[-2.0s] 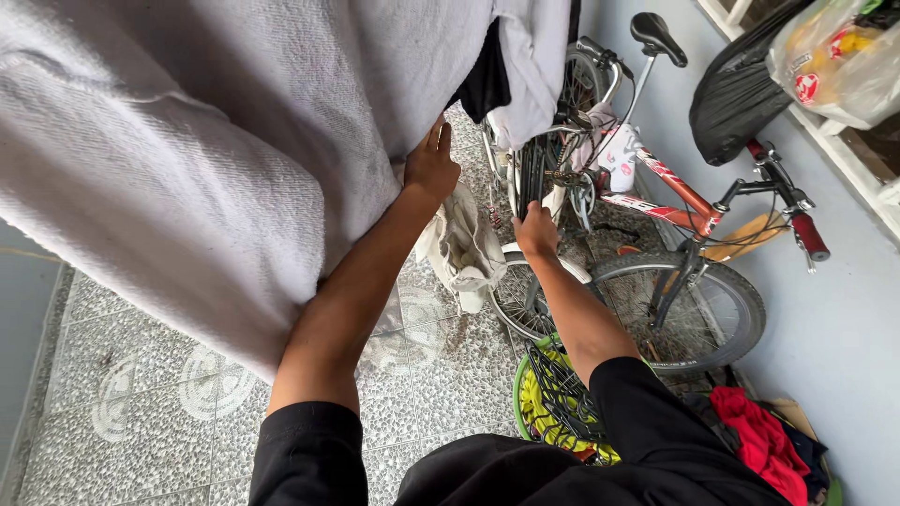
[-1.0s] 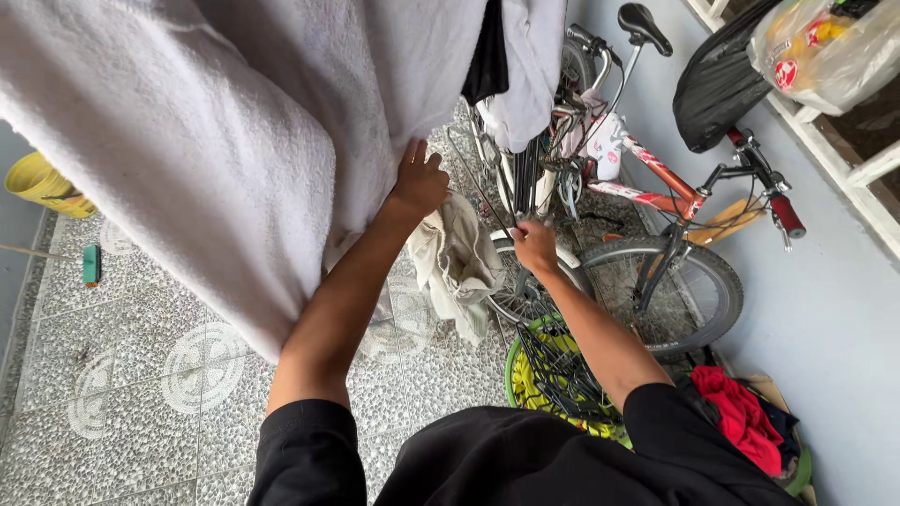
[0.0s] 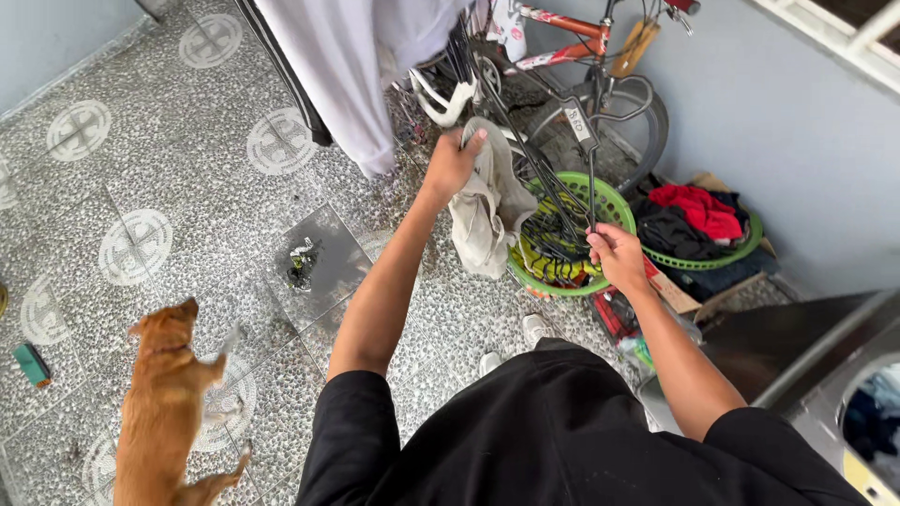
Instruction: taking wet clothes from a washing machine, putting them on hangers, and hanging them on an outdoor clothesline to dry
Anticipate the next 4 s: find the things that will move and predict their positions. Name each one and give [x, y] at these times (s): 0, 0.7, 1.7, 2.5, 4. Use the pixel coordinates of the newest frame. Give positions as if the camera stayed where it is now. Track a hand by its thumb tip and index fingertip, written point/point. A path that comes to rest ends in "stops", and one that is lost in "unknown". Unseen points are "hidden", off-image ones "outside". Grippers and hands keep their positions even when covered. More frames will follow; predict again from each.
beige drawstring pants: [488, 204] [578, 376] [605, 447] [591, 417] [617, 481]
black plastic hanger: [555, 129] [606, 262] [841, 364] outside [679, 457]
left hand: [479, 131]/[480, 153] [616, 280]/[591, 296] [518, 337]/[521, 322] [664, 307]/[646, 320] [519, 312]/[509, 345]
right hand: [590, 233]/[585, 229] [633, 343]/[617, 321] [736, 412]/[813, 451] outside [676, 487]/[680, 470]

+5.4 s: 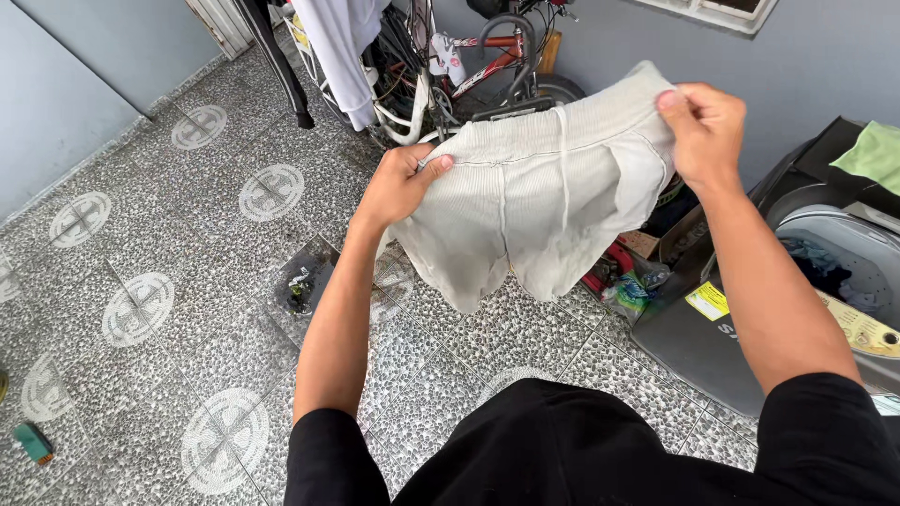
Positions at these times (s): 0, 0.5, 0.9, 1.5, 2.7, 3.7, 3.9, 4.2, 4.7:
beige drawstring pants: [534, 197] [479, 177] [461, 6] outside outside outside outside outside outside
black plastic hanger: [513, 104] [485, 29] outside outside outside outside outside hidden hidden
left hand: [449, 158]/[421, 179] [418, 86]/[385, 112] outside outside outside outside outside outside [365, 38]/[335, 15]
right hand: [669, 90]/[666, 106] [557, 93]/[577, 25] outside outside outside outside outside outside outside

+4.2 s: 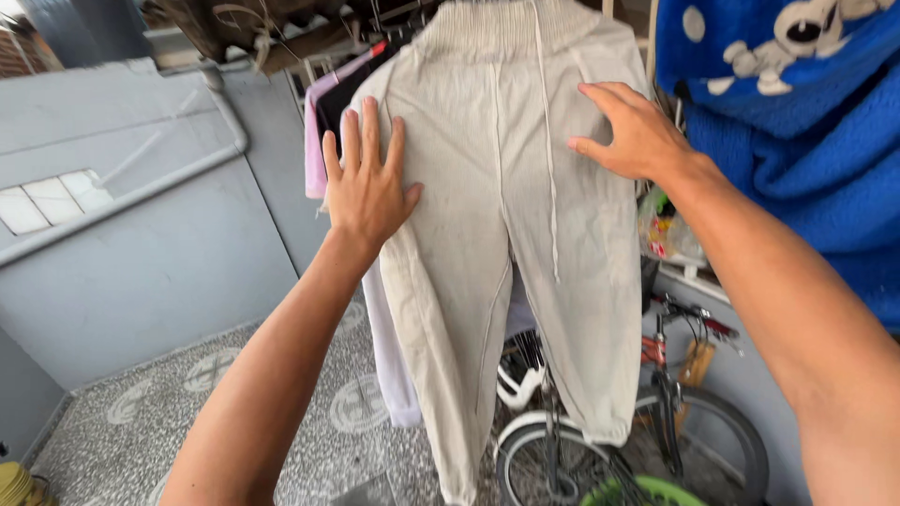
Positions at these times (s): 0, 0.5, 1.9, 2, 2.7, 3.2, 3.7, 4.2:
beige drawstring pants: [499, 211] [494, 260] [356, 348] [343, 358] [248, 421] [236, 413] [232, 432] [240, 416]
bunch of black hangers: [529, 346] [529, 346] [529, 346] [529, 346] [529, 346] [516, 324] [520, 323] [508, 306]
pale lavender sweatshirt: [390, 344] [390, 344] [390, 344] [390, 344] [484, 256] [478, 250] [469, 258] [467, 266]
left hand: [420, 192]/[396, 122] [458, 370]/[437, 340] [581, 341]/[575, 314] [557, 347]/[545, 311] [478, 342]/[454, 306] [471, 339]/[452, 307] [467, 337]/[442, 309] [463, 337]/[444, 299]
right hand: [571, 145]/[581, 87] [610, 362]/[611, 349] [550, 393]/[543, 384] [553, 384]/[548, 378] [530, 356]/[539, 351] [517, 364]/[536, 345] [524, 354]/[537, 350] [519, 344]/[527, 344]

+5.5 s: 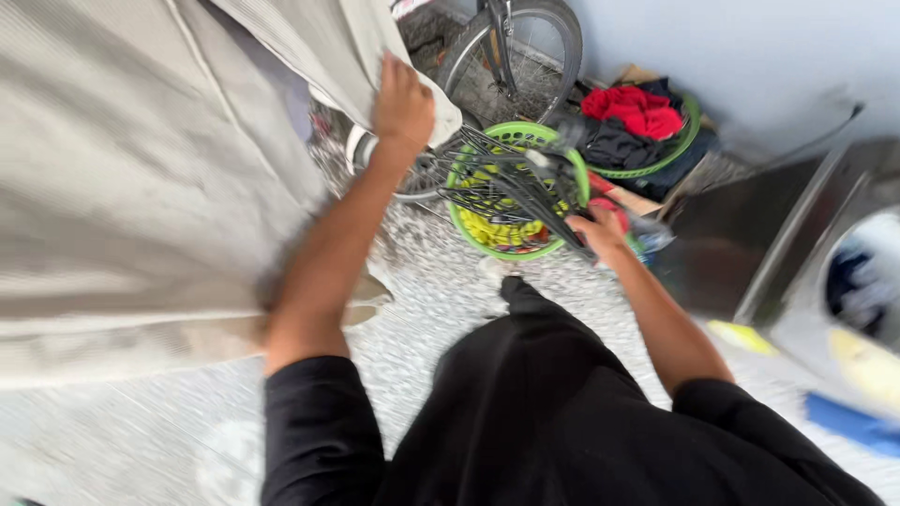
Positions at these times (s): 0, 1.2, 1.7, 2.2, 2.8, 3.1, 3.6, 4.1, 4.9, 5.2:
beige drawstring pants: [169, 169] [397, 113] stops
black plastic hanger: hidden [567, 203] [571, 208] [629, 264] [820, 407] outside outside outside outside outside
small black garment: hidden hidden hidden hidden hidden hidden outside [808, 288] outside outside
left hand: [432, 112]/[416, 92] [531, 237]/[528, 235] [552, 245]/[539, 241] [600, 215]/[605, 185] [825, 378]/[826, 369] outside [885, 327]/[879, 318] [789, 288]/[795, 277] outside outside
right hand: [566, 219]/[577, 226] [543, 240]/[557, 235] [565, 231]/[567, 239] [656, 314]/[661, 336] [831, 459]/[810, 451] outside outside outside outside outside

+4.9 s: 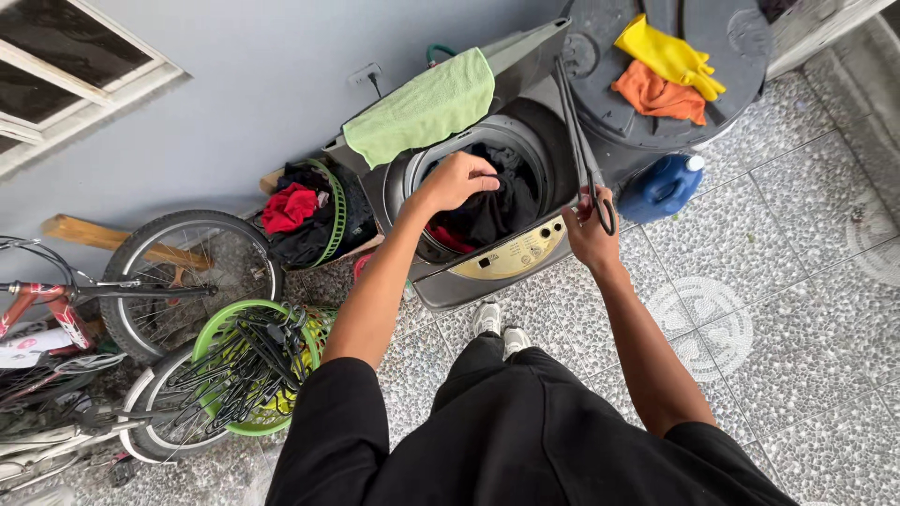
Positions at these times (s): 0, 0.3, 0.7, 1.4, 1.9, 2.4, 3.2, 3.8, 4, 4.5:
black plastic hanger: [581, 148] [580, 131] [607, 142] [589, 221] [644, 339] [641, 412] [565, 480] [512, 476] [503, 462] outside
small black garment: [495, 208] [504, 220] [512, 233] [559, 311] [579, 384] outside outside outside outside [412, 499]
left hand: [499, 183]/[496, 177] [528, 172]/[532, 168] [479, 174]/[486, 170] [533, 287]/[528, 271] [579, 404]/[555, 387] [544, 464]/[498, 475] [466, 472]/[460, 497] outside/[402, 500] outside outside
right hand: [566, 209]/[584, 190] [550, 209]/[584, 184] [581, 207]/[610, 192] [586, 278]/[602, 258] [615, 377]/[649, 360] [662, 421]/[661, 418] [587, 478]/[587, 476] [524, 487]/[541, 471] [516, 480]/[534, 472] [453, 420]/[446, 390]

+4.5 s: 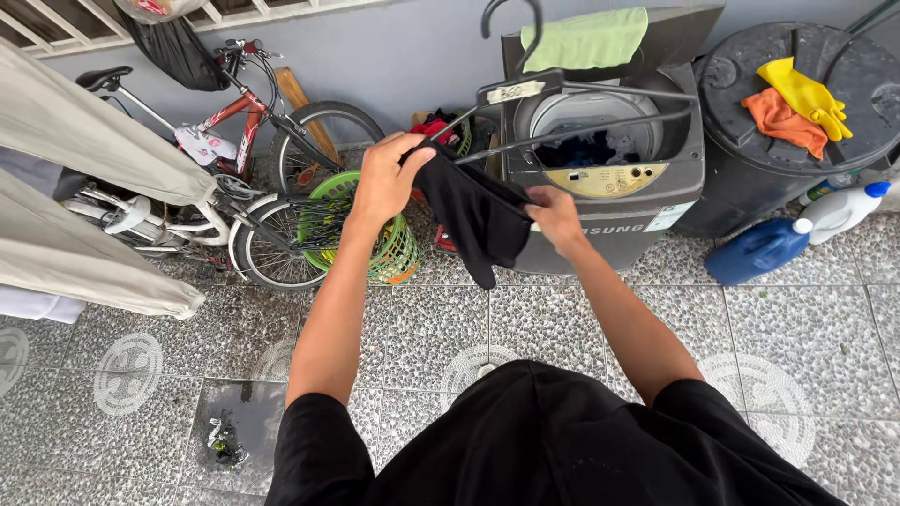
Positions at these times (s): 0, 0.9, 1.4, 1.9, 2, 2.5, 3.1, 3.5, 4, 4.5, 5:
black plastic hanger: [532, 110] [496, 168] [490, 173] [503, 181] [516, 191] [553, 198] [546, 181] [536, 191] [520, 200] [500, 200] [500, 202]
small black garment: [475, 214] [507, 235] [492, 243] [508, 242] [522, 246] [559, 251] [557, 238] [550, 237] [528, 240] [521, 235] [532, 238]
left hand: [433, 150]/[434, 143] [407, 189]/[410, 184] [400, 196]/[403, 188] [423, 216]/[434, 197] [437, 227]/[452, 203] [488, 253]/[504, 234] [488, 218]/[499, 207] [481, 225]/[488, 217] [463, 238]/[471, 229] [449, 230]/[458, 236] [448, 230]/[447, 248]
right hand: [519, 207]/[523, 190] [593, 187]/[601, 170] [590, 192]/[591, 175] [591, 202]/[590, 190] [599, 200]/[597, 186] [623, 186]/[629, 168] [639, 187]/[649, 167] [636, 188]/[643, 160] [616, 184]/[619, 165] [594, 181]/[602, 167] [607, 169]/[611, 161]

